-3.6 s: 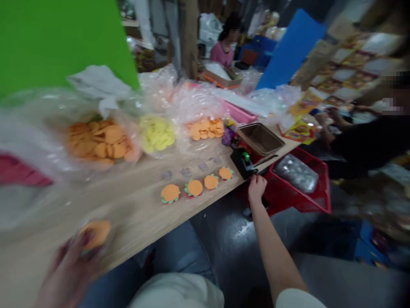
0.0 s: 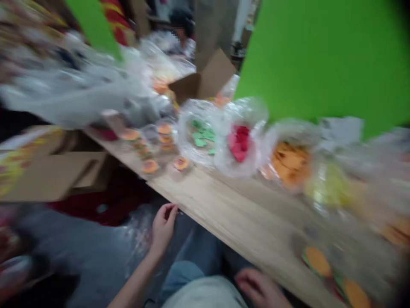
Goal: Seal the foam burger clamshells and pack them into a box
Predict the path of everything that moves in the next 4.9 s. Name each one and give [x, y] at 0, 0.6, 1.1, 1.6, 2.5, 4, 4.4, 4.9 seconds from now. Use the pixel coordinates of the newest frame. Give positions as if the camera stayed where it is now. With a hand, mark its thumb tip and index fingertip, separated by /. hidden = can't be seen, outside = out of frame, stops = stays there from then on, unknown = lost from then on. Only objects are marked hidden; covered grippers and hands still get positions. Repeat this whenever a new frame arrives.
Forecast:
foam burger in clear clamshell: [316, 260] [318, 255] [294, 247] outside [276, 287] outside outside outside
left hand: [179, 206]/[177, 205] [312, 257]/[309, 256] [295, 239]/[289, 243] [271, 284]/[259, 286] [279, 278]/[277, 268] [254, 283]/[253, 288] outside outside
right hand: [244, 278]/[238, 279] [337, 229]/[330, 225] [306, 292]/[301, 261] [267, 264]/[264, 277] [305, 274]/[298, 291] [270, 300]/outside outside outside

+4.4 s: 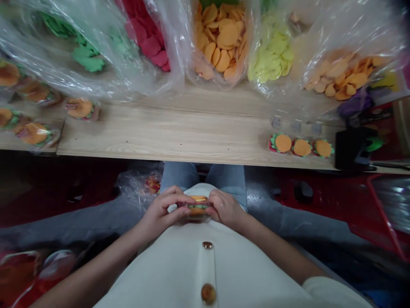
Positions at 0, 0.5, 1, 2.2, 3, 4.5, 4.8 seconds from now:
foam burger in clear clamshell: [197, 207] [197, 208] [197, 206] [202, 209] [209, 191] hidden [216, 138]
left hand: [188, 209]/[195, 202] [190, 207]/[198, 204] [188, 208]/[189, 197] [204, 205]/[205, 205] [204, 167]/[208, 172] unknown
right hand: [207, 210]/[209, 208] [205, 211]/[208, 211] [204, 209]/[207, 210] [211, 211]/[214, 209] [224, 182]/[226, 191] [388, 169]/[376, 172] [335, 166]/[325, 166]

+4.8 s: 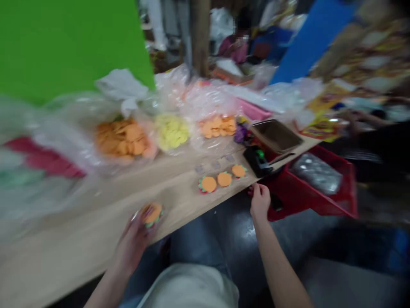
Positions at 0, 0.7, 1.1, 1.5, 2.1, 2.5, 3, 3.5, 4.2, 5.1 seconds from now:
foam burger in clear clamshell: [151, 215] [140, 216] [126, 219] outside outside stops
foam burger in clear clamshell: [208, 184] [208, 184] [208, 184] [208, 184] [208, 184] [201, 187] [171, 199] [168, 197] [166, 203] [166, 291]
left hand: [146, 213]/[152, 207] [103, 232]/[116, 217] [85, 237]/[93, 223] outside [83, 240]/[89, 236] [187, 192]/[189, 196] [175, 199]/[154, 187] [173, 202]/[156, 188] [152, 208]/[155, 207] [140, 288]/[148, 288]
right hand: [246, 187]/[244, 187] [134, 239]/[148, 210] [125, 242]/[130, 245] outside [190, 177]/[190, 177] [194, 160]/[195, 161] [179, 168]/[181, 169] [180, 169]/[181, 170] [174, 188]/[169, 183] [147, 258]/[161, 268]

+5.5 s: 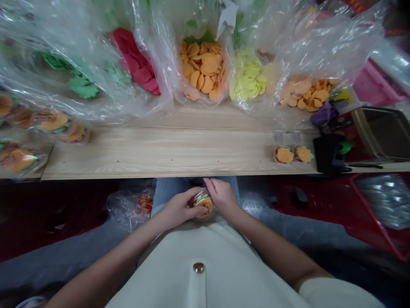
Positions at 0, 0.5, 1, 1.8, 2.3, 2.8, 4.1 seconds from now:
foam burger in clear clamshell: [203, 204] [201, 208] [195, 211] [193, 200] [203, 187] [199, 205] [197, 208]
left hand: [204, 210]/[207, 193] [198, 198]/[202, 193] [196, 209]/[196, 199] [198, 198]/[195, 185] [190, 189]/[190, 183] [191, 194]/[192, 192] [185, 199]/[187, 200]
right hand: [203, 183]/[206, 194] [205, 185]/[208, 197] [193, 185]/[199, 195] [205, 181]/[204, 193] [219, 170]/[217, 183] [205, 182]/[208, 191] [208, 195]/[209, 202]

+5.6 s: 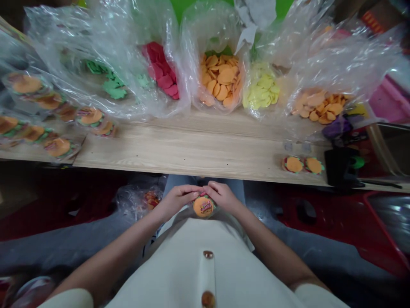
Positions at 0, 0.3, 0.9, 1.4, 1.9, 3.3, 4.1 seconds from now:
foam burger in clear clamshell: [204, 206] [206, 205] [203, 207] [202, 203] [201, 207] [234, 155] [232, 154]
left hand: [200, 194]/[203, 191] [197, 195]/[197, 193] [200, 194]/[201, 194] [205, 186]/[206, 188] [196, 195]/[197, 193] [232, 151]/[230, 147] [232, 150]/[231, 148]
right hand: [208, 188]/[214, 196] [213, 186]/[218, 198] [215, 197]/[219, 210] [210, 192]/[216, 199] [210, 196]/[213, 201] [379, 173]/[362, 175] [337, 183]/[323, 181]

